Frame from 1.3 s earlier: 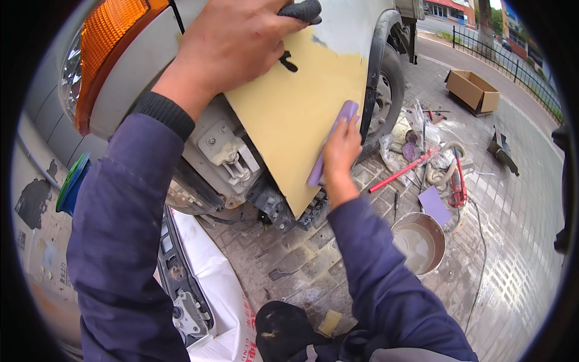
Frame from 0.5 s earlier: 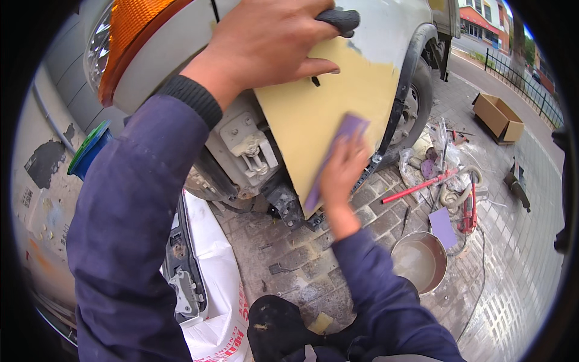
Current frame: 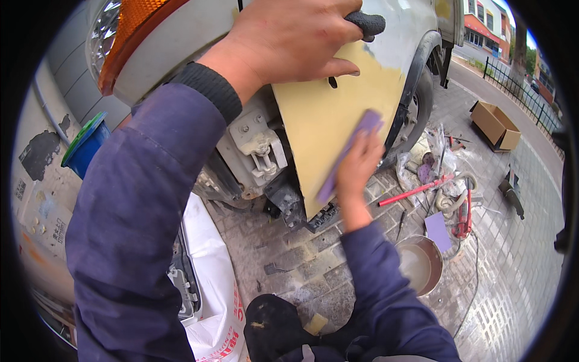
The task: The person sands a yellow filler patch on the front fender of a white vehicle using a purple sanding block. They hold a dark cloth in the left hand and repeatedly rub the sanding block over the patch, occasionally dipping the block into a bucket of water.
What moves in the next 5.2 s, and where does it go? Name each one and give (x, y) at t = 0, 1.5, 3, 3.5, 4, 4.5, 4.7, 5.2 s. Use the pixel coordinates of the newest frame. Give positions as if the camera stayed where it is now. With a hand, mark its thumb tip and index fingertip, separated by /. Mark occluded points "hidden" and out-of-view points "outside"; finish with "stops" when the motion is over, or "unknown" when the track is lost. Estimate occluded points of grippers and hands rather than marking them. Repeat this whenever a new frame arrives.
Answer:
purple sanding block: (348, 156) (367, 160) (345, 162) (321, 163) (312, 158) (311, 171) (353, 150) (360, 136)
dark gray cloth: (364, 24) (355, 22) (349, 21) (349, 22) (351, 22) (352, 31) (352, 38) (356, 40)
left hand: (345, 65)/(338, 35) (339, 63)/(342, 32) (335, 56)/(347, 27) (335, 59)/(340, 28) (336, 61)/(344, 30) (329, 69)/(345, 36) (327, 56)/(333, 43) (329, 44)/(328, 47)
right hand: (359, 135)/(369, 127) (375, 144)/(378, 141) (352, 146)/(365, 133) (316, 155)/(337, 132) (306, 158)/(323, 131) (305, 164)/(324, 138) (361, 135)/(373, 127) (367, 121)/(372, 114)

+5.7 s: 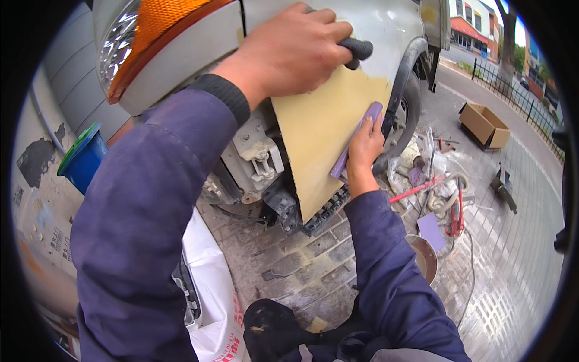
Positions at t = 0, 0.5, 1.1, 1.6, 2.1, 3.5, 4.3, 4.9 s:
purple sanding block: (356, 139) (356, 142) (313, 197) (313, 201) (319, 196) (327, 193) (322, 190) (340, 182)
right hand: (363, 127)/(370, 122) (364, 129)/(372, 123) (328, 172)/(342, 155) (329, 173)/(346, 160) (333, 173)/(350, 161) (335, 176)/(352, 164) (343, 170)/(346, 170) (353, 165)/(350, 170)

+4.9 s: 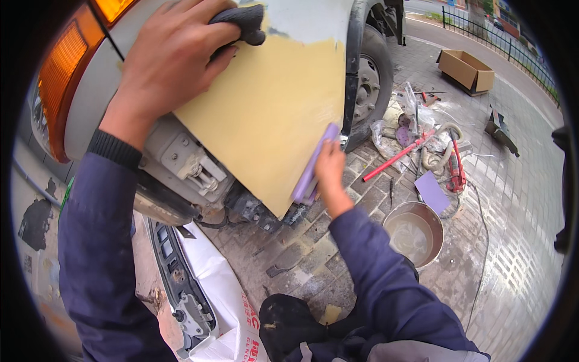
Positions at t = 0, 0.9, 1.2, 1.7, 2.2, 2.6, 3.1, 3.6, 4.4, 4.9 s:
purple sanding block: (316, 163) (300, 177) (275, 208) (274, 206) (293, 179) (289, 187) (303, 168) (314, 147) (284, 189) (291, 162)
dark gray cloth: (242, 22) (254, 20) (251, 20) (252, 30) (257, 27) (260, 25) stops
left hand: (233, 42)/(231, 35) (232, 43)/(223, 42) (237, 42)/(232, 36) (232, 48)/(223, 51) (241, 45)/(231, 47) (240, 44)/(233, 45) (238, 44)/(232, 46) (238, 41)/(233, 43) stops
right hand: (325, 142)/(324, 148) (308, 156)/(315, 153) (284, 180)/(304, 157) (281, 181)/(298, 156) (298, 157)/(315, 138) (296, 162)/(311, 141) (306, 150)/(319, 134) (317, 135)/(324, 128) (291, 160)/(307, 136) (295, 135)/(308, 113)

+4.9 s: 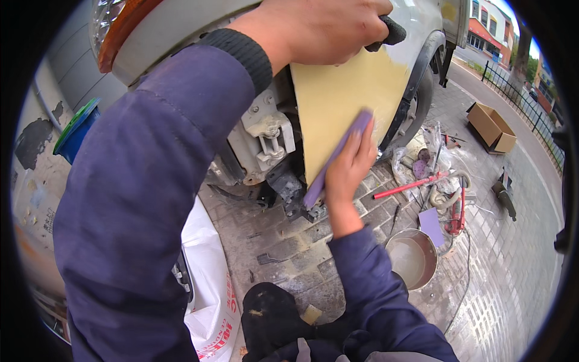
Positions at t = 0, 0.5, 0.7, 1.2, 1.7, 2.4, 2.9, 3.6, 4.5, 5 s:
purple sanding block: (337, 158) (338, 149) (334, 156) (337, 147) (336, 161) (348, 141) (354, 128) (352, 134) (331, 167) (316, 182)
right hand: (351, 135)/(367, 121) (348, 134)/(365, 119) (344, 139)/(363, 122) (350, 123)/(367, 107) (349, 135)/(364, 122) (361, 118)/(374, 107) (368, 103)/(383, 91) (361, 116)/(379, 102) (353, 140)/(367, 125) (328, 161)/(349, 143)

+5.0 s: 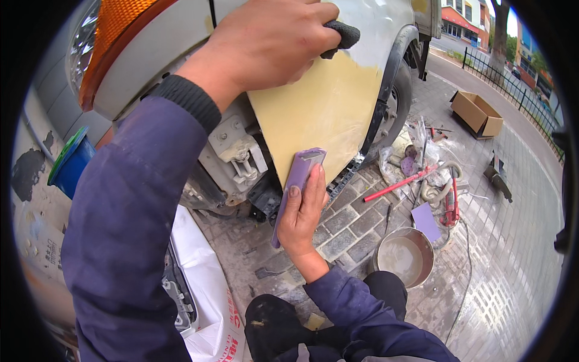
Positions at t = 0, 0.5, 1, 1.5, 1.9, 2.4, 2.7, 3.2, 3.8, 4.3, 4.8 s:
purple sanding block: (298, 195) (303, 196) (310, 192) (332, 167) (318, 164) (329, 156) (334, 152) (332, 155) (351, 144) (334, 134) (311, 149)
dark gray cloth: (342, 36) (340, 37) (338, 36) (334, 36) (325, 35) (321, 33) (320, 33) (316, 32) (322, 33) (328, 32) (330, 32)
left hand: (319, 46)/(312, 43) (314, 45)/(312, 43) (312, 45)/(309, 45) (311, 46)/(307, 44) (302, 42)/(307, 39) (301, 44)/(310, 39) (300, 43)/(308, 38) (298, 42)/(304, 38) (302, 44)/(310, 39) (301, 42)/(314, 36) (312, 46)/(316, 43)
right hand: (307, 173)/(326, 152) (313, 174)/(332, 157) (324, 168)/(332, 160) (342, 149)/(351, 142) (322, 150)/(341, 132) (333, 140)/(350, 125) (346, 132)/(356, 124) (349, 136)/(357, 129) (350, 127)/(356, 123) (337, 119)/(349, 110) (316, 127)/(339, 110)

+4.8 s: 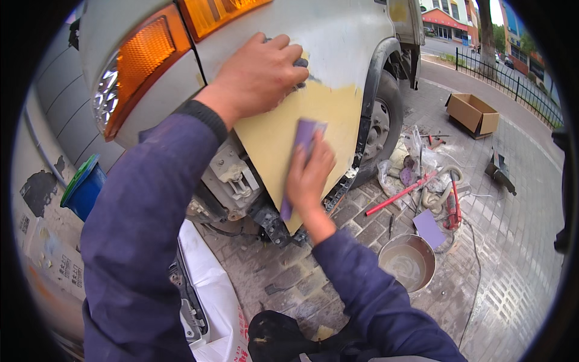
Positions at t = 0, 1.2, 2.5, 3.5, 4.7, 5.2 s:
purple sanding block: (299, 168) (329, 137) (310, 137) (324, 113) (318, 132) (338, 130)
dark gray cloth: (299, 66) (283, 71) stops
left hand: (286, 81)/(288, 78) (273, 93)/(265, 92) (271, 93)/(273, 87) stops
right hand: (302, 149)/(321, 131) (329, 120)/(342, 112) (315, 115)/(330, 100) (320, 94)/(334, 87) (322, 112)/(333, 100) (337, 114)/(345, 109)

